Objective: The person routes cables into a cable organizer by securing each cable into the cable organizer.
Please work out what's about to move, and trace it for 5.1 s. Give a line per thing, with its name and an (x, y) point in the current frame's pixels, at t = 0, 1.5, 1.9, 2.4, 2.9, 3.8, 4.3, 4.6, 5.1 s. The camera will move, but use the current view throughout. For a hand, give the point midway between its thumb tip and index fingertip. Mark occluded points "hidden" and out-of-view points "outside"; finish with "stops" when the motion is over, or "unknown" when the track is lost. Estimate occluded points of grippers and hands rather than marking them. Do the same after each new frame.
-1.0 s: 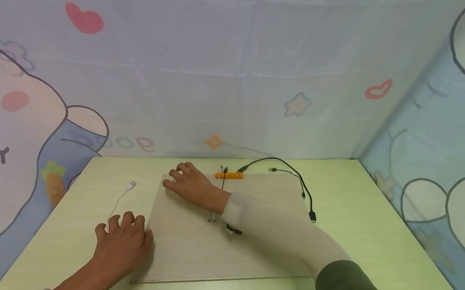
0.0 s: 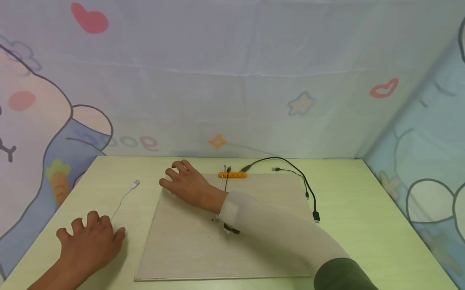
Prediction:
white USB cable: (117, 209) (131, 217) (132, 218) (134, 218) (134, 220) (136, 218) (137, 219) (139, 219) (144, 218)
left hand: (119, 228) (127, 245) (129, 247) (131, 247) (131, 247) (132, 247) (133, 247) (134, 247) (137, 245)
right hand: (174, 180) (171, 186) (165, 188) (155, 189) (155, 190) (151, 190) (150, 188) (150, 187) (154, 184)

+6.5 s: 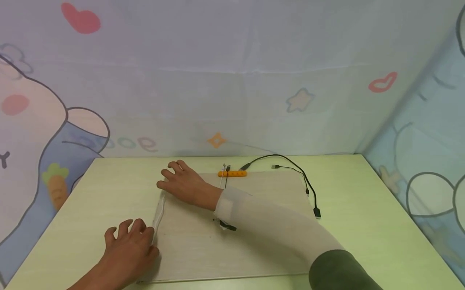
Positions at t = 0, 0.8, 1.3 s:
white USB cable: (161, 213) (174, 211) (182, 211)
left hand: (155, 241) (166, 235) (177, 232)
right hand: (170, 182) (183, 179) (189, 179)

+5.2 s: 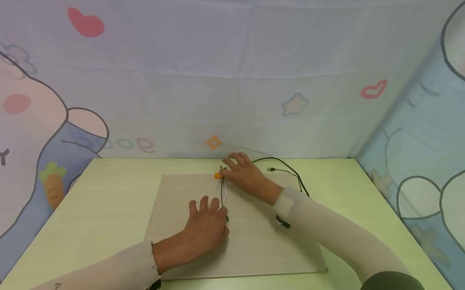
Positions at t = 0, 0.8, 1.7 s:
left hand: (222, 218) (227, 212) (228, 211)

